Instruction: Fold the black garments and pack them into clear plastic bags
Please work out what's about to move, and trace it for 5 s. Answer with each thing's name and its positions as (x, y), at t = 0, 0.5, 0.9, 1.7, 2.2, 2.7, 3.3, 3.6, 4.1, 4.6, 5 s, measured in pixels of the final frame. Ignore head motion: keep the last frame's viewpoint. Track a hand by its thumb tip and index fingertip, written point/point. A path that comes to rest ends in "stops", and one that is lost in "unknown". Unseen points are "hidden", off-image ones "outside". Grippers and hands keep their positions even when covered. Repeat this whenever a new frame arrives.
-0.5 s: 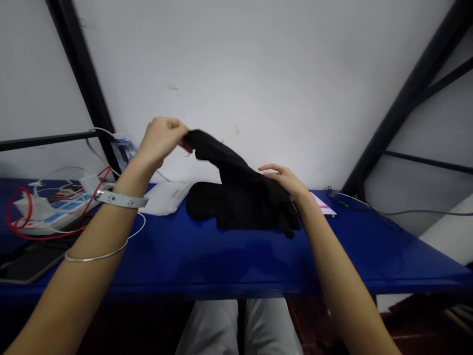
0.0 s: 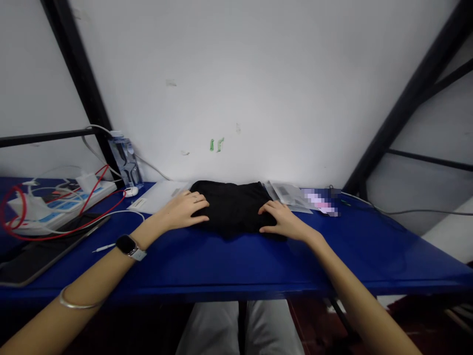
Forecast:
black garment: (233, 207) (233, 209) (246, 207) (236, 200) (236, 204) (235, 204) (233, 205) (231, 206) (221, 211) stops
clear plastic bag: (288, 195) (288, 195) (288, 195) (288, 195) (288, 195) (288, 195) (285, 197) (283, 196) (239, 190) (234, 198) (232, 197)
left hand: (205, 216)/(206, 208) (205, 226)/(204, 224) (198, 196)/(200, 196) (200, 157)/(201, 151) (225, 209)/(232, 205) (224, 209)/(229, 206) (223, 207)/(227, 207) (223, 207)/(226, 207) (230, 206)/(244, 200) (239, 210)/(240, 209) (245, 214)/(244, 214)
right hand: (262, 228)/(260, 216) (280, 226)/(274, 223) (299, 196)/(296, 192) (270, 163)/(273, 157) (208, 222)/(199, 211) (203, 249)/(183, 244) (274, 194)/(279, 185) (286, 195)/(284, 193) (254, 195)/(247, 191) (252, 215)/(253, 217) (248, 216)/(249, 222)

